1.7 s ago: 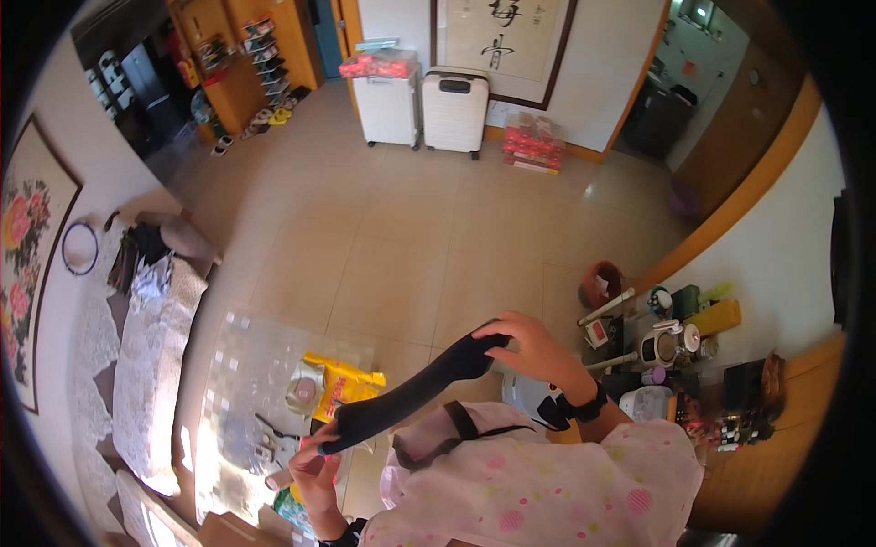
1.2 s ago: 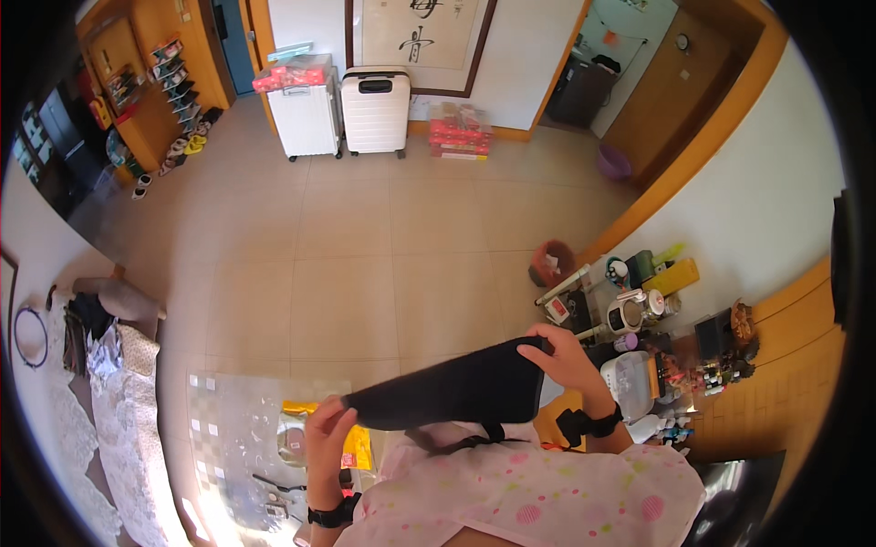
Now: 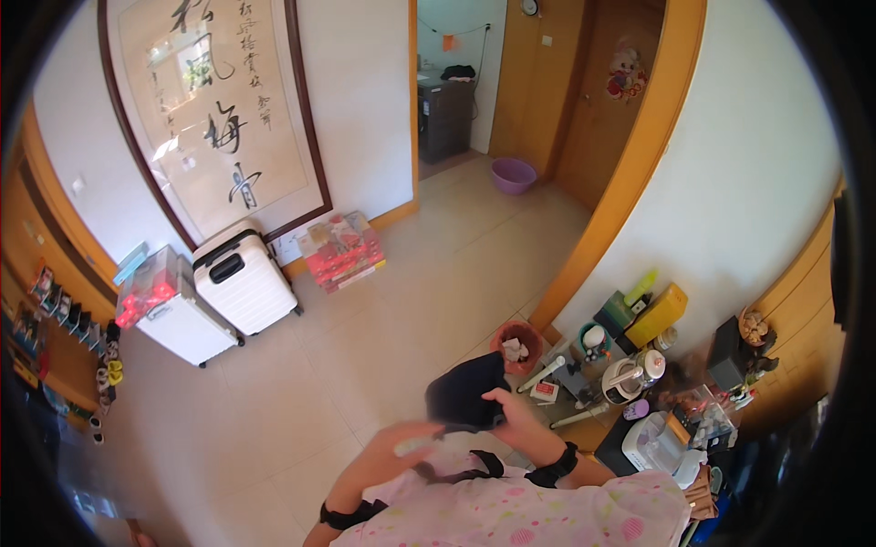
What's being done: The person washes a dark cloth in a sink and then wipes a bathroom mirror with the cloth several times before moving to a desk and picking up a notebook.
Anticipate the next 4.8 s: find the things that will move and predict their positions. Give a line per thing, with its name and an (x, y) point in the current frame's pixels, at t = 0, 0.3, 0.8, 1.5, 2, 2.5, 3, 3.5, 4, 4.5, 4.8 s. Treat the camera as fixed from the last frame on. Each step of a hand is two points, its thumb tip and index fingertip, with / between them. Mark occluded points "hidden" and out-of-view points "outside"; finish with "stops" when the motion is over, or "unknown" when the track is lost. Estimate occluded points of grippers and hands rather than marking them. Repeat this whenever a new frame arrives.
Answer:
dark navy cloth: (465, 391) (495, 320) (503, 236) (501, 163) (489, 132) (494, 100) (486, 95) (471, 89) (444, 73) (430, 66) (418, 66)
left hand: (429, 444)/(435, 427) (341, 327)/(350, 323) (405, 218)/(411, 217) (400, 143)/(402, 144) (458, 118)/(463, 118) (459, 90)/(461, 92) (461, 76)/(463, 78) (442, 70)/(444, 71) (436, 67)/(436, 68) (433, 64)/(428, 66) (423, 67)/(415, 67)
right hand: (484, 391)/(474, 387) (516, 327)/(514, 319) (518, 239)/(516, 235) (507, 162)/(505, 167) (495, 130)/(494, 133) (500, 98)/(499, 102) (491, 93)/(491, 97) (476, 85)/(477, 89) (448, 71)/(445, 74) (433, 65)/(429, 67) (421, 67)/(417, 69)

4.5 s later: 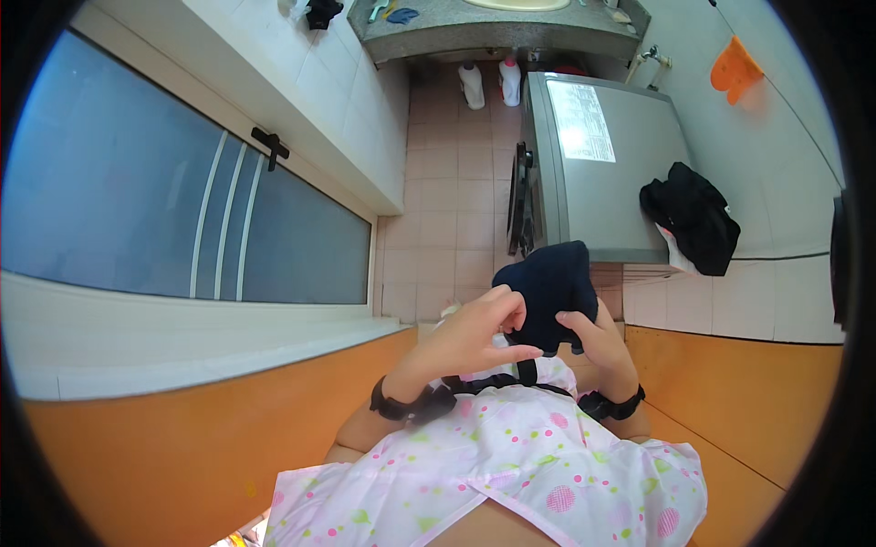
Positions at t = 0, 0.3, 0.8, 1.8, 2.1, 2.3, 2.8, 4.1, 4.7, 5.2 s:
dark navy cloth: (547, 294) (523, 225) (454, 128) (455, 10) outside outside outside (440, 22) (442, 19) outside
left hand: (531, 351)/(514, 321) (512, 281)/(497, 237) (424, 142)/(432, 130) (403, 2)/(410, 4) outside outside outside (442, 29)/(434, 32) (442, 24)/(435, 25) outside
right hand: (559, 311)/(547, 289) (525, 246)/(518, 221) (452, 144)/(450, 135) (498, 22)/(495, 16) outside outside outside outside outside (492, 1)/outside

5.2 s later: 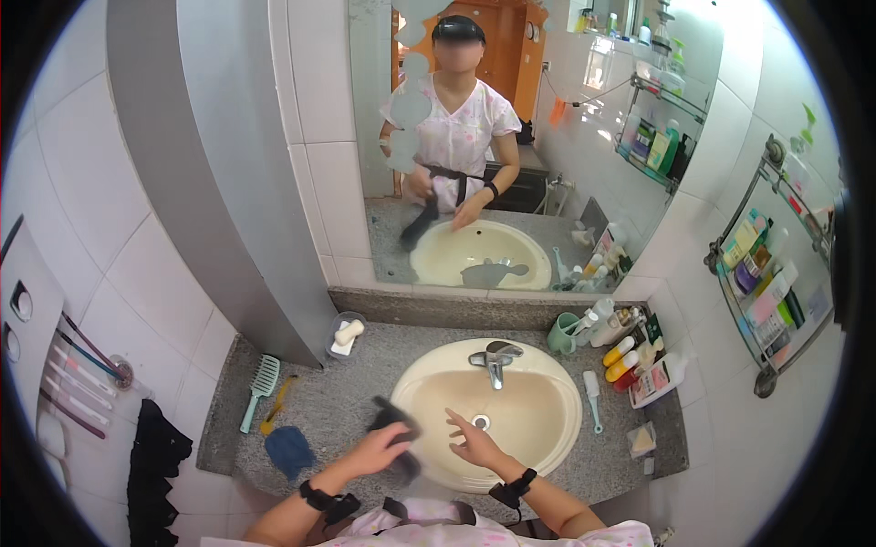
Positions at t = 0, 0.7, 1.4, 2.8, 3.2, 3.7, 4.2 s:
dark navy cloth: (396, 435) (481, 431) (461, 400) (483, 407) (489, 432) (489, 408) (472, 425)
left hand: (403, 445)/(404, 430) (449, 417)/(443, 411) (433, 396)/(432, 394) (471, 414)/(470, 404) (453, 445)/(461, 436) (435, 414)/(452, 400) (453, 448)/(461, 430)
right hand: (450, 444)/(449, 409) (507, 452)/(516, 439) (498, 398)/(505, 395) (493, 413)/(492, 413) (507, 432)/(510, 428) (535, 417)/(532, 411) (489, 445)/(484, 431)

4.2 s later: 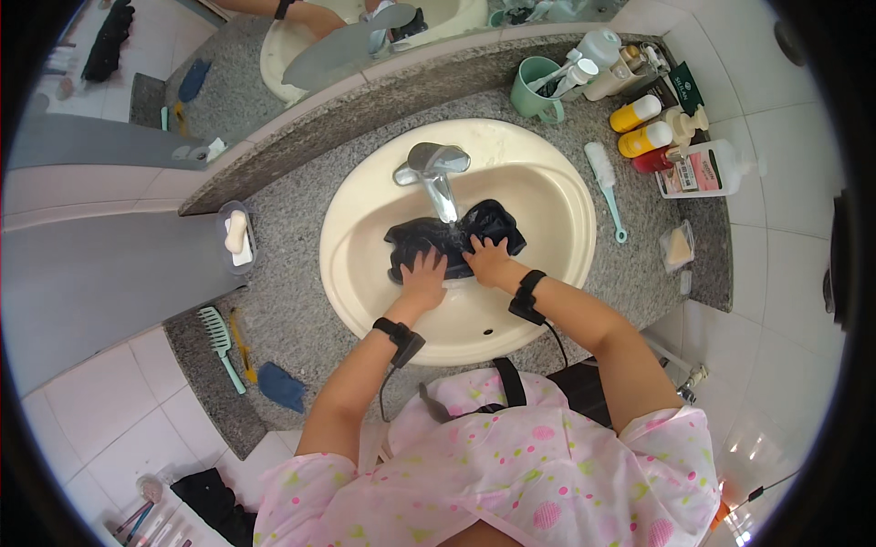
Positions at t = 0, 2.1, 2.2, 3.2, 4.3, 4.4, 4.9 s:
dark navy cloth: (452, 243) (444, 247) (443, 248) (451, 266) (454, 282) (451, 282) (429, 302)
left hand: (439, 282)/(440, 254) (436, 294)/(425, 261) (437, 295)/(426, 262) (443, 294)/(431, 257) (460, 295)/(440, 252) (452, 295)/(445, 274) (419, 316)/(416, 308)
right hand: (481, 264)/(470, 246) (468, 239)/(467, 229) (468, 239)/(468, 230) (471, 266)/(470, 259) (461, 297)/(446, 271) (468, 292)/(458, 266) (451, 204)/(456, 156)

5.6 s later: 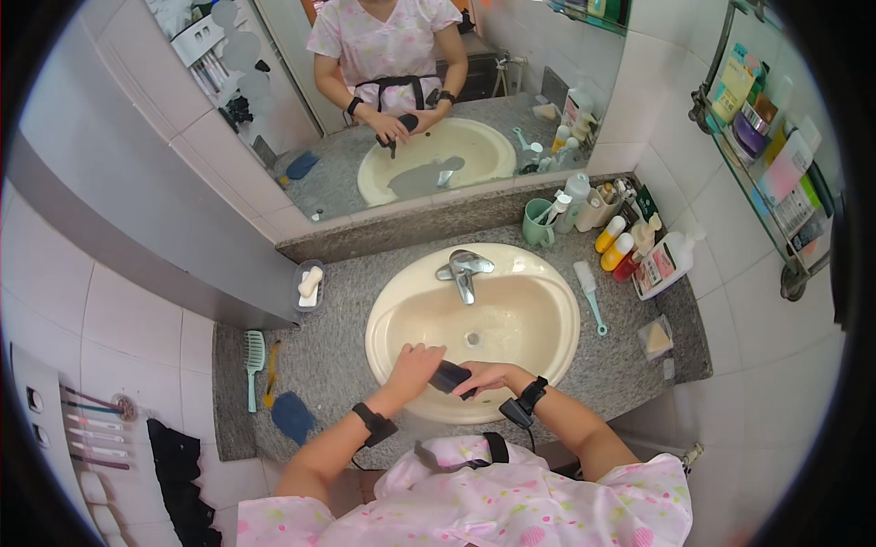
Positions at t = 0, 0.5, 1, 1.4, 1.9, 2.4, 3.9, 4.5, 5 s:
dark navy cloth: (449, 376) (450, 371) (464, 382) (453, 372) (460, 368) (457, 376) (434, 385) (388, 424) (394, 429)
left hand: (427, 369)/(438, 357) (441, 384)/(445, 373) (442, 370)/(447, 364) (438, 364)/(445, 358) (449, 380)/(449, 369) (437, 373)/(437, 368) (437, 404)/(420, 353) (376, 413)/(375, 405) (393, 427)/(396, 407)
right hand: (452, 385)/(445, 381) (460, 372)/(458, 361) (464, 382)/(457, 370) (455, 389)/(459, 383) (470, 362)/(468, 361) (472, 385)/(473, 370) (428, 394)/(446, 354) (392, 423)/(399, 409) (403, 424)/(407, 418)

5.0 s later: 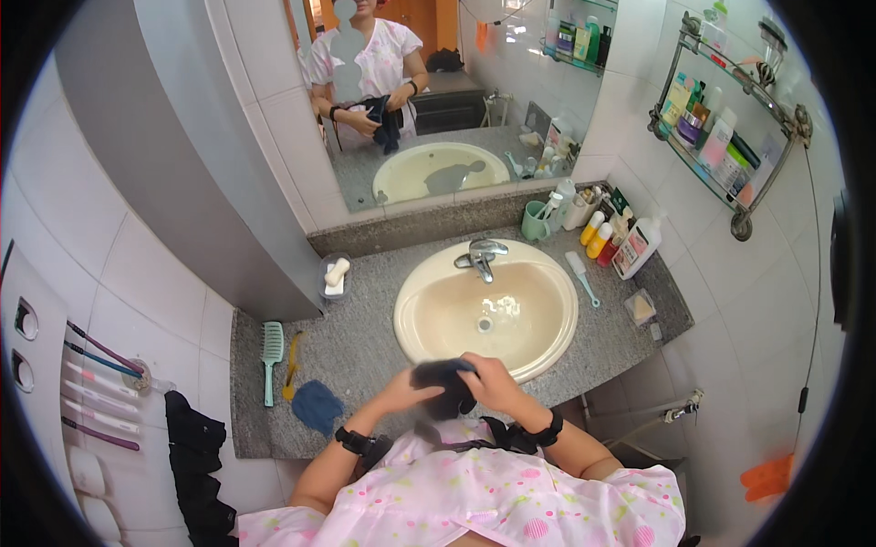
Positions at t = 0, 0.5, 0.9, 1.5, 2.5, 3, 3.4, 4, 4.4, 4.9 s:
dark navy cloth: (443, 386) (461, 376) (449, 384) (427, 390) (428, 379) (424, 379) (404, 375) (453, 372) (473, 368) (511, 355)
left hand: (440, 388)/(437, 371) (399, 386)/(394, 385) (387, 404)/(380, 397) (373, 411)/(371, 409) (404, 417)/(400, 408) (409, 374)/(405, 382) (399, 370)/(391, 367) (435, 401)/(415, 336) (444, 362)/(442, 321) (484, 338)/(485, 331)
right hand: (459, 370)/(460, 366) (508, 353)/(495, 346) (484, 354)/(487, 338) (476, 386)/(477, 373) (489, 389)/(485, 376) (440, 372)/(441, 369) (443, 365)/(430, 365) (466, 332)/(439, 339) (483, 334)/(458, 341) (524, 320)/(501, 325)

